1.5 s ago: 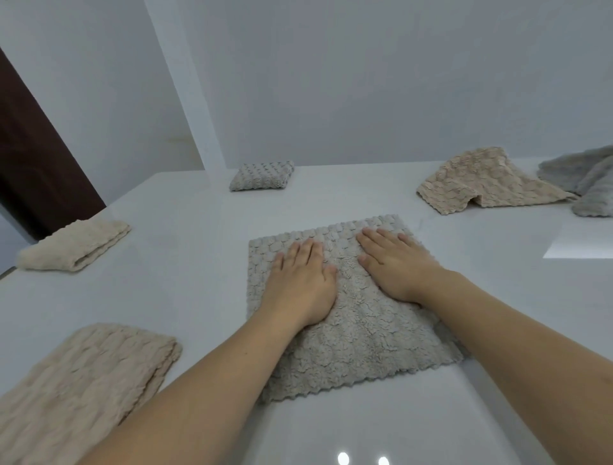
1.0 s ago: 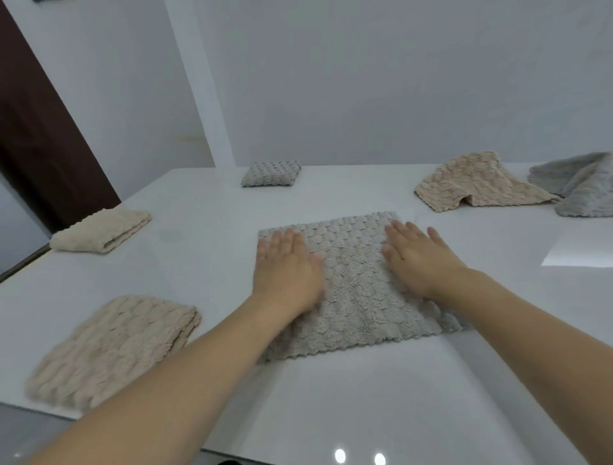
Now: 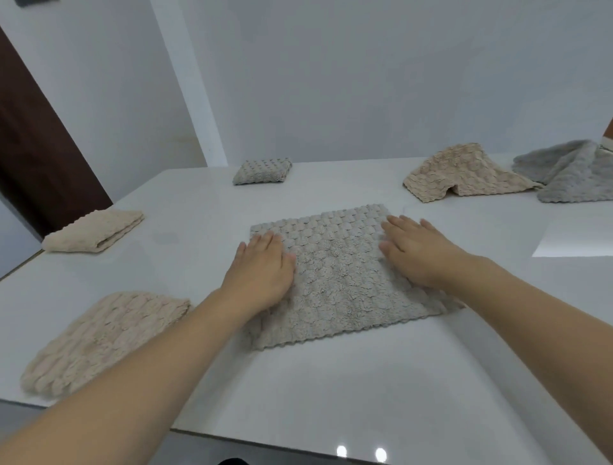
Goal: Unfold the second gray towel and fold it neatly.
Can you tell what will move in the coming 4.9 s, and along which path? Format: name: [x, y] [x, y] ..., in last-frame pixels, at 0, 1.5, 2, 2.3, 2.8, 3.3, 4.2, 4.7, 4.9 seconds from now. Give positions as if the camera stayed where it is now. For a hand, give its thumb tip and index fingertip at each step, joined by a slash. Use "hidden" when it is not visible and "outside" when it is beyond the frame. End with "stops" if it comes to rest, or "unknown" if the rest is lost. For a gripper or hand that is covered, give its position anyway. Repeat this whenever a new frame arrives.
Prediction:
left hand: [288, 251]/[277, 235] [321, 250]/[310, 229] [283, 249]/[271, 229] [321, 276]/[307, 249] [275, 277]/[264, 252] [315, 223]/[309, 210] [267, 233]/[260, 219] [324, 246]/[315, 223] [305, 247]/[296, 226]
right hand: [384, 240]/[382, 219] [340, 242]/[339, 222] [382, 235]/[384, 216] [350, 265]/[352, 241] [391, 256]/[393, 236] [338, 223]/[335, 209] [373, 221]/[371, 204] [344, 239]/[343, 219] [362, 239]/[359, 219]

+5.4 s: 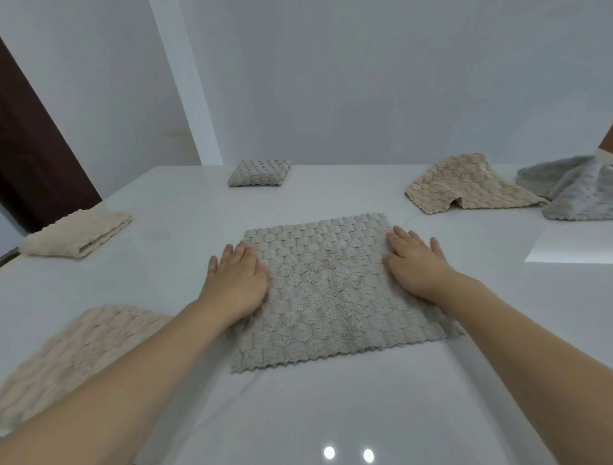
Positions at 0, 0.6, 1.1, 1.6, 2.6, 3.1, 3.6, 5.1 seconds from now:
gray textured towel: [334, 286] [334, 286] [334, 286] [348, 306] [340, 283] [339, 280] [340, 281] [345, 279]
left hand: [262, 257]/[252, 236] [284, 300]/[275, 267] [298, 341]/[295, 321] [269, 302]/[261, 316] [266, 247]/[267, 252] [268, 250]/[265, 252] [263, 242]/[271, 246] [290, 265]/[278, 242]
right hand: [387, 246]/[386, 225] [390, 282]/[386, 253] [413, 334]/[405, 313] [450, 301]/[452, 317] [399, 238]/[395, 238] [396, 230]/[405, 233] [401, 232]/[403, 237] [400, 252]/[403, 233]

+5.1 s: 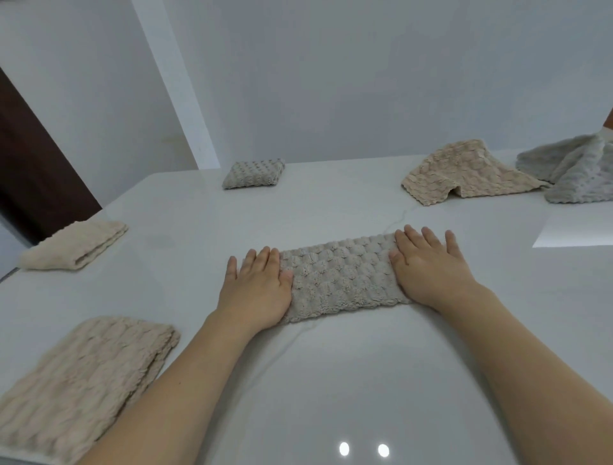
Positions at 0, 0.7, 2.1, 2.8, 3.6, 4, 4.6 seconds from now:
gray textured towel: [340, 278] [340, 278] [333, 289] [355, 297] [364, 322] [363, 295] [361, 287]
left hand: [284, 265]/[272, 243] [297, 270]/[289, 245] [339, 334]/[329, 338] [303, 335]/[330, 323] [340, 363]/[340, 369] [336, 260]/[336, 267] [336, 244]/[328, 250]
right hand: [396, 246]/[399, 226] [393, 251]/[393, 230] [384, 256]/[382, 242] [393, 252]/[384, 232] [389, 261]/[378, 263] [406, 215]/[405, 265] [383, 246]/[393, 253]

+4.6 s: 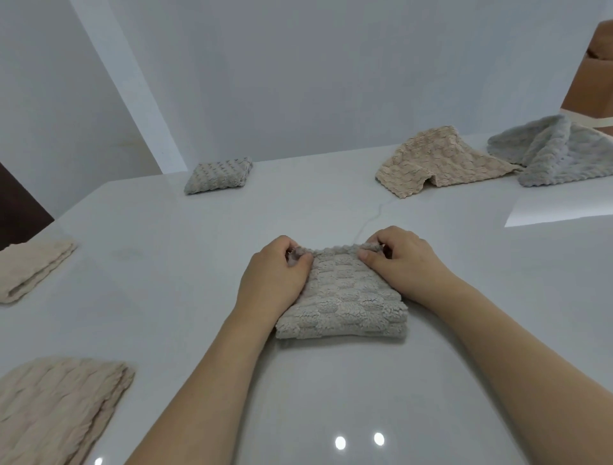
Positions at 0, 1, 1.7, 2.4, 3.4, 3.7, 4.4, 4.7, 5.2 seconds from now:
gray textured towel: [340, 292] [333, 299] [341, 300] [345, 301] [342, 300] [347, 304] [355, 306] [356, 311] [360, 316]
left hand: [309, 249]/[301, 256] [307, 258]/[289, 269] [325, 313]/[302, 337] [304, 336]/[318, 319] [389, 319]/[347, 307] [384, 370]/[371, 349] [393, 375]/[363, 353] [402, 409]/[367, 343] [396, 346]/[338, 296]
right hand: [360, 247]/[371, 253] [353, 252]/[352, 252] [354, 253]/[352, 254] [354, 254]/[354, 256] [355, 257]/[359, 259] [367, 253]/[364, 255] [358, 251]/[394, 273] [367, 253]/[392, 261] [380, 242]/[393, 267]

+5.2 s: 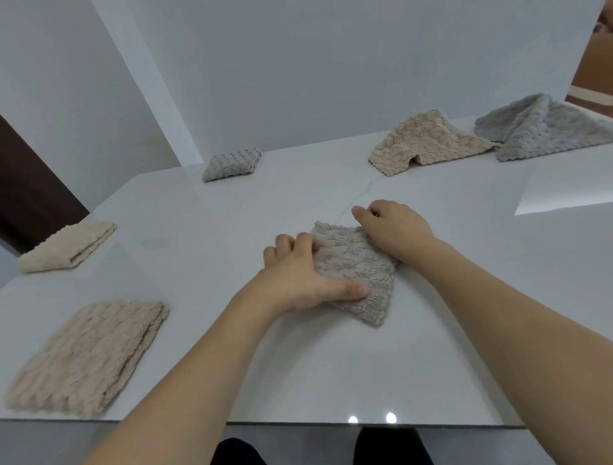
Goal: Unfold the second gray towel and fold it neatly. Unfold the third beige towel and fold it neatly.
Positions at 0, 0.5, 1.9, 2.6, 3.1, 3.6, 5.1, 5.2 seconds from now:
gray textured towel: [347, 271] [443, 322] hidden [442, 295] stops
beige textured towel: [423, 142] [423, 142] [420, 139] [283, 121] [310, 217] [318, 209] [316, 202] [316, 202]
left hand: [363, 278]/[324, 250] [388, 323]/[387, 337] [386, 162]/[386, 167] [207, 97]/[211, 104] [223, 145]/[229, 152] [253, 168]/[258, 169] [307, 189]/[304, 180] [306, 188]/[302, 176]
right hand: [359, 207]/[372, 229] [437, 265]/[445, 258] [427, 160]/[419, 157] [329, 45]/[344, 67] [352, 127]/[347, 128] [356, 133]/[350, 135] [326, 177]/[332, 162] [323, 187]/[326, 173]

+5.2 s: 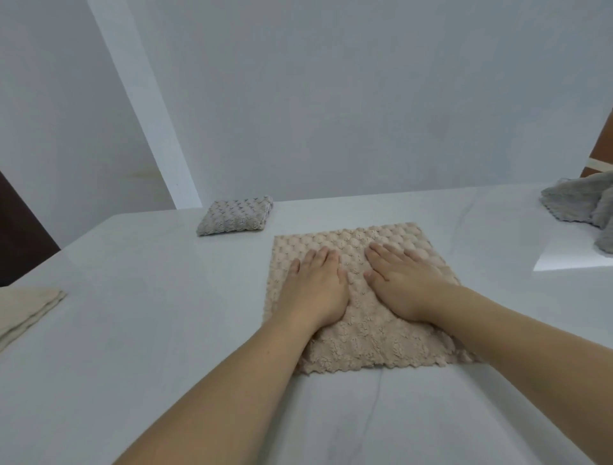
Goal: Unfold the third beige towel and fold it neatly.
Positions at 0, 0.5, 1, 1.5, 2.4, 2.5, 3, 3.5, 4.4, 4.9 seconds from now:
left hand: [341, 266]/[332, 245] [298, 271]/[287, 249] [310, 304]/[298, 274] [341, 236]/[334, 217] [313, 253]/[304, 231] [339, 272]/[326, 247] [294, 282]/[284, 258] [302, 311]/[292, 278] [318, 248]/[311, 231] [344, 271]/[332, 247]
right hand: [366, 268]/[366, 245] [416, 268]/[419, 243] [417, 303]/[414, 271] [360, 240]/[358, 221] [399, 251]/[399, 236] [376, 258]/[375, 251] [419, 269]/[416, 247] [412, 299]/[404, 269] [390, 245]/[387, 227] [369, 268]/[369, 244]

